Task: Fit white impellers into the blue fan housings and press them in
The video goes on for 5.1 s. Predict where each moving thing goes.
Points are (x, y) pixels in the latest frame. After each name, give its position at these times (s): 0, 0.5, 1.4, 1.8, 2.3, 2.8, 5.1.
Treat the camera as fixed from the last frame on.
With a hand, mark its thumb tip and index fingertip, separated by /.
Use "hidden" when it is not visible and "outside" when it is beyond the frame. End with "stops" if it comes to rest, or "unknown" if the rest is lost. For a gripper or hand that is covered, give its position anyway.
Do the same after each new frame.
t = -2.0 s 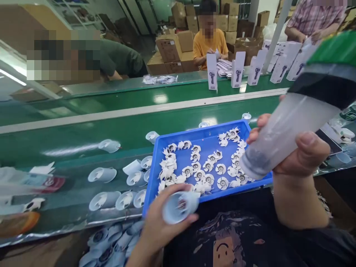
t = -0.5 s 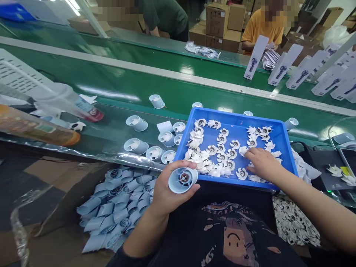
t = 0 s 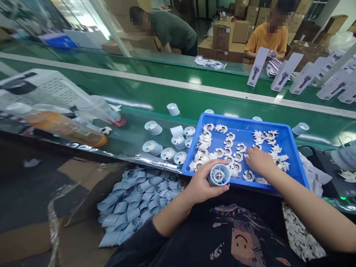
translucent dispenser bottle: (346, 157) hidden hidden hidden hidden hidden outside
blue fan housing: (220, 175) (226, 177) (224, 194) (226, 193) (225, 196) (219, 182) (220, 115)
white impeller: (247, 155) (243, 157) (225, 194) (226, 192) (225, 195) (218, 181) hidden
left hand: (229, 188)/(226, 167) (231, 190)/(231, 166) (232, 201)/(230, 187) (233, 195)/(230, 181) (229, 197)/(229, 184) (222, 184)/(218, 166) (229, 191)/(237, 173)
right hand: (249, 157)/(247, 154) (246, 160)/(244, 158) (225, 199)/(224, 170) (224, 194)/(213, 170) (221, 199)/(209, 176) (223, 182)/(211, 164) outside

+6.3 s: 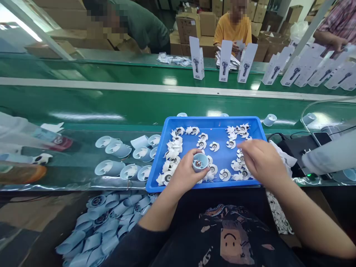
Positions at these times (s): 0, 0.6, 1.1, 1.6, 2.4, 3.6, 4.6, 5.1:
translucent dispenser bottle: (333, 154) (333, 154) (333, 154) (333, 154) (333, 154) (318, 160) (329, 145) (334, 137)
blue fan housing: (200, 162) (179, 183) (186, 187) (181, 186) (161, 117) stops
blue fan housing: hidden hidden hidden hidden hidden (181, 207) (216, 169) (198, 164)
white impeller: hidden (232, 131) (204, 181) (194, 182) hidden hidden hidden hidden
left hand: (206, 166)/(201, 153) (196, 191)/(192, 166) (205, 189)/(202, 167) (194, 186)/(189, 164) (137, 183)/(134, 201) (208, 219)/(210, 184) (226, 176)/(224, 154) (211, 170)/(200, 154)
right hand: (239, 148)/(236, 143) (233, 139)/(232, 138) (206, 184)/(202, 176) (206, 193)/(203, 196) unknown

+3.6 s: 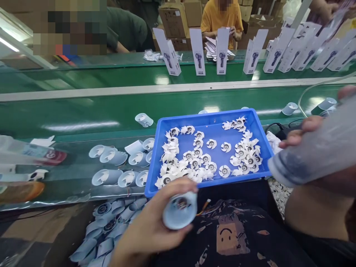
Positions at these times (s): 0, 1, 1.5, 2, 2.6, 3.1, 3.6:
translucent dispenser bottle: (320, 148) (331, 132) (337, 122) (337, 122) (337, 122) hidden hidden
blue fan housing: (180, 210) (216, 166) (196, 163) (198, 182) (197, 173) (196, 183) (191, 185)
white impeller: hidden hidden hidden hidden (221, 147) (207, 180) (205, 175)
left hand: (210, 218)/(208, 183) (226, 172)/(222, 151) (210, 168)/(198, 153) (208, 194)/(209, 165) (204, 184)/(202, 159) (212, 186)/(208, 165) (209, 191)/(201, 167)

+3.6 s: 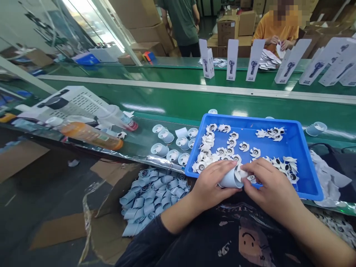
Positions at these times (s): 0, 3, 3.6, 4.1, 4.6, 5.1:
blue fan housing: (231, 178) (246, 116) stops
blue fan housing: hidden (276, 184) (294, 206) (208, 169) (216, 169) (222, 175)
white impeller: hidden hidden hidden hidden (247, 138) (238, 168)
left hand: (242, 189)/(240, 165) (278, 198)/(289, 173) (320, 229)/(312, 199) (220, 172)/(216, 161) (226, 179)/(219, 161) (229, 183)/(227, 164)

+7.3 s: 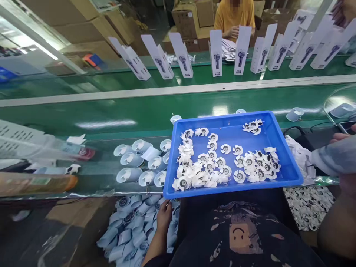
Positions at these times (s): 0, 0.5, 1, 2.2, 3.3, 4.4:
blue fan housing: hidden hidden (275, 244) (195, 176) (207, 200) (161, 121)

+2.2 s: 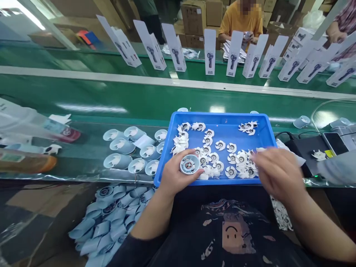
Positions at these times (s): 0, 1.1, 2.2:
blue fan housing: (190, 165) (199, 187) (158, 112)
left hand: (200, 169)/(193, 153) (217, 191)/(212, 171) (163, 117)/(154, 98)

